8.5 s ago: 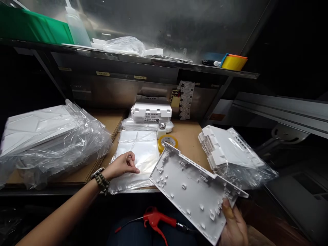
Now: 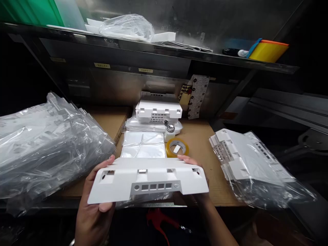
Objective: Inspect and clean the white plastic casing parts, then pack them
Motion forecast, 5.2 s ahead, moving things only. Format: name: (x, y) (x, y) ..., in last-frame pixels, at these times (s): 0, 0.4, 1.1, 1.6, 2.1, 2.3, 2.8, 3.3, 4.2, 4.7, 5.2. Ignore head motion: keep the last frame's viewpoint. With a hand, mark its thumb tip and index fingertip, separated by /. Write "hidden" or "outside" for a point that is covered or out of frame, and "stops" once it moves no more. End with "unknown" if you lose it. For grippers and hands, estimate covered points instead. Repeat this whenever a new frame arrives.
small white wipe: (177, 149) (177, 149) (177, 149) (177, 149) (177, 149) (177, 149) (177, 149) (178, 150) (179, 126) (172, 125) (172, 125)
white plastic casing panel: (149, 179) (170, 188) (152, 191) (155, 192) (155, 197) (154, 198) (154, 202) (122, 196) (129, 186) (131, 185) (131, 177)
left hand: (112, 192)/(110, 162) (130, 218)/(124, 174) (77, 211)/(107, 187) (80, 211)/(120, 185) (97, 205)/(118, 178) (114, 193)/(115, 176) (120, 189)/(127, 179) (118, 209)/(115, 199) (126, 204)/(127, 191) (129, 201)/(130, 187) (128, 193)/(127, 186)
right hand: (182, 174)/(186, 163) (197, 184)/(197, 171) (208, 195)/(196, 180) (208, 204)/(197, 187) (206, 208)/(198, 191) (206, 209)/(197, 192) (203, 204)/(194, 188) (183, 152)/(178, 151) (177, 126)/(177, 124) (173, 126)/(172, 127) (172, 126)/(171, 126)

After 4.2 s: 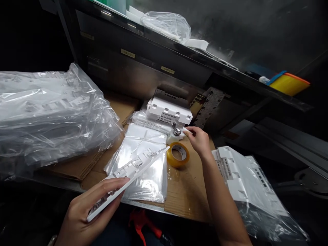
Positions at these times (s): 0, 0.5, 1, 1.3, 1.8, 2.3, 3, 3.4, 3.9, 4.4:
small white wipe: (186, 131) (178, 128) (180, 128) (149, 180) (159, 177) (173, 164) (175, 166) (186, 156) (179, 160) (208, 158)
white plastic casing panel: (128, 178) (130, 177) (134, 168) (137, 172) (140, 175) (140, 183) (138, 185) (139, 185) (138, 185) (142, 181)
left hand: (122, 195)/(126, 182) (124, 193)/(129, 179) (126, 185)/(130, 177) (128, 190)/(138, 180) (129, 198)/(142, 189) (130, 200)/(141, 195) (126, 208)/(136, 202) (125, 208)/(136, 200) (128, 203)/(138, 198) (131, 191)/(133, 185)
right hand: (185, 131)/(185, 129) (180, 129)/(178, 130) (181, 129)/(179, 129) (155, 179)/(153, 175) (161, 181)/(158, 180) (170, 171)/(167, 170) (179, 167)/(175, 165) (183, 162)/(179, 161) (181, 163)/(176, 162) (207, 158)/(205, 156)

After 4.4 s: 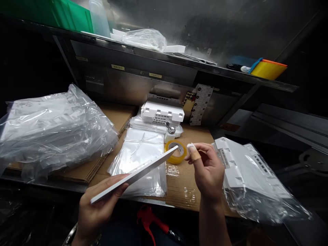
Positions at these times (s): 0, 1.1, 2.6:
small white wipe: (191, 147) (138, 180) (168, 185)
white plastic casing panel: (136, 174) (143, 168) (160, 166)
left hand: (127, 184)/(127, 178) (138, 185)/(145, 174) (129, 157)/(143, 154)
right hand: (191, 148)/(190, 146) (140, 188)/(134, 186) (171, 189)/(168, 183)

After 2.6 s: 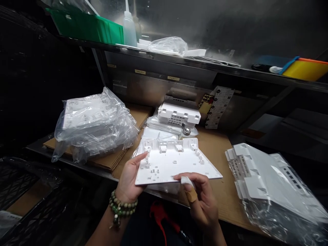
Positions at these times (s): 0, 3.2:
small white wipe: (186, 181) (197, 152)
right hand: (188, 184)/(185, 179) (200, 154)/(197, 151)

